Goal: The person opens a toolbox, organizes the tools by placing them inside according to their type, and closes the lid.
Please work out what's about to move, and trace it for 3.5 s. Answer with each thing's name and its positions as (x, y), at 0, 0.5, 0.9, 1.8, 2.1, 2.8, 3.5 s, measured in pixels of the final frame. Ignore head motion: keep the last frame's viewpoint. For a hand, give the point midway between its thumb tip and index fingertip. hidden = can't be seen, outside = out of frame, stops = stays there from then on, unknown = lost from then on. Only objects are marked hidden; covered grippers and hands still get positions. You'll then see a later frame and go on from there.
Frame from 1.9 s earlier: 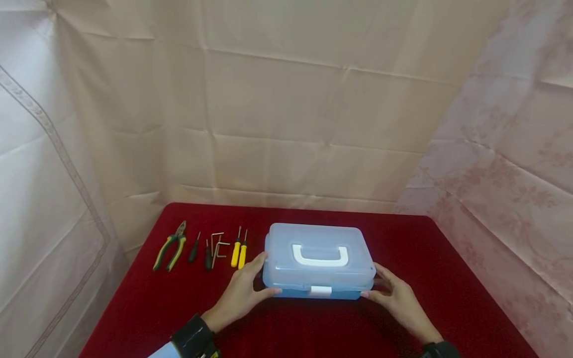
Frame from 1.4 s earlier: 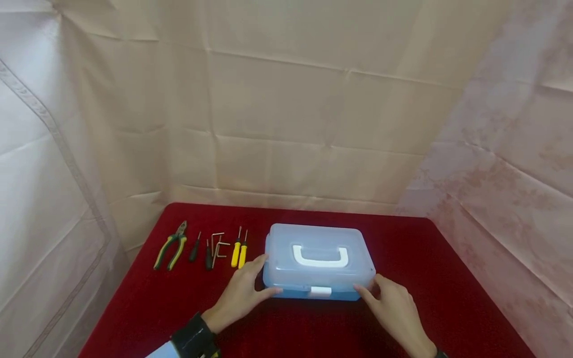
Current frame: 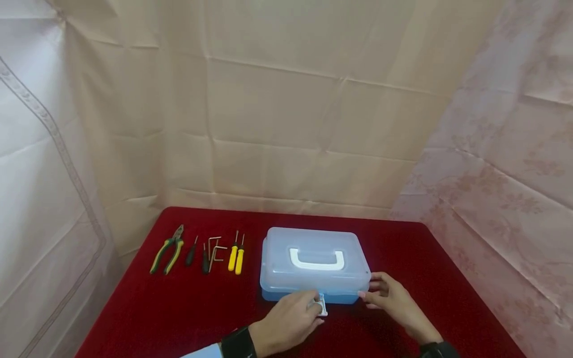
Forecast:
left hand: (321, 315) (298, 304) (271, 275) (275, 252) (275, 250) (274, 273) (270, 278)
right hand: (362, 285) (361, 286) (362, 285) (371, 262) (372, 254) (373, 236) (370, 223)

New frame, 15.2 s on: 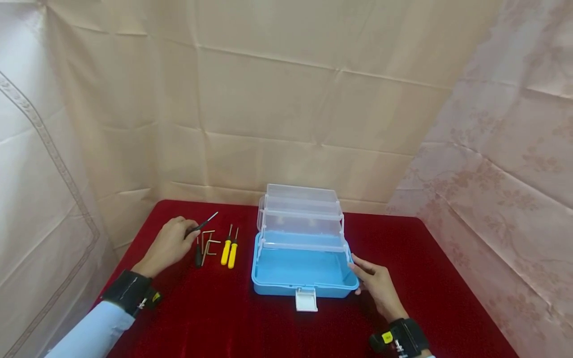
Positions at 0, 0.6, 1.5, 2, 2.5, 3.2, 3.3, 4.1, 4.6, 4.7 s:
small black screwdriver: (203, 224) (206, 221) (212, 219) (214, 218) (214, 218) (218, 216) (220, 216) (223, 216) stops
left hand: (198, 232) (201, 230) (207, 227) (209, 226) (210, 226) (216, 223) (217, 224) (219, 224) (223, 223) (224, 223)

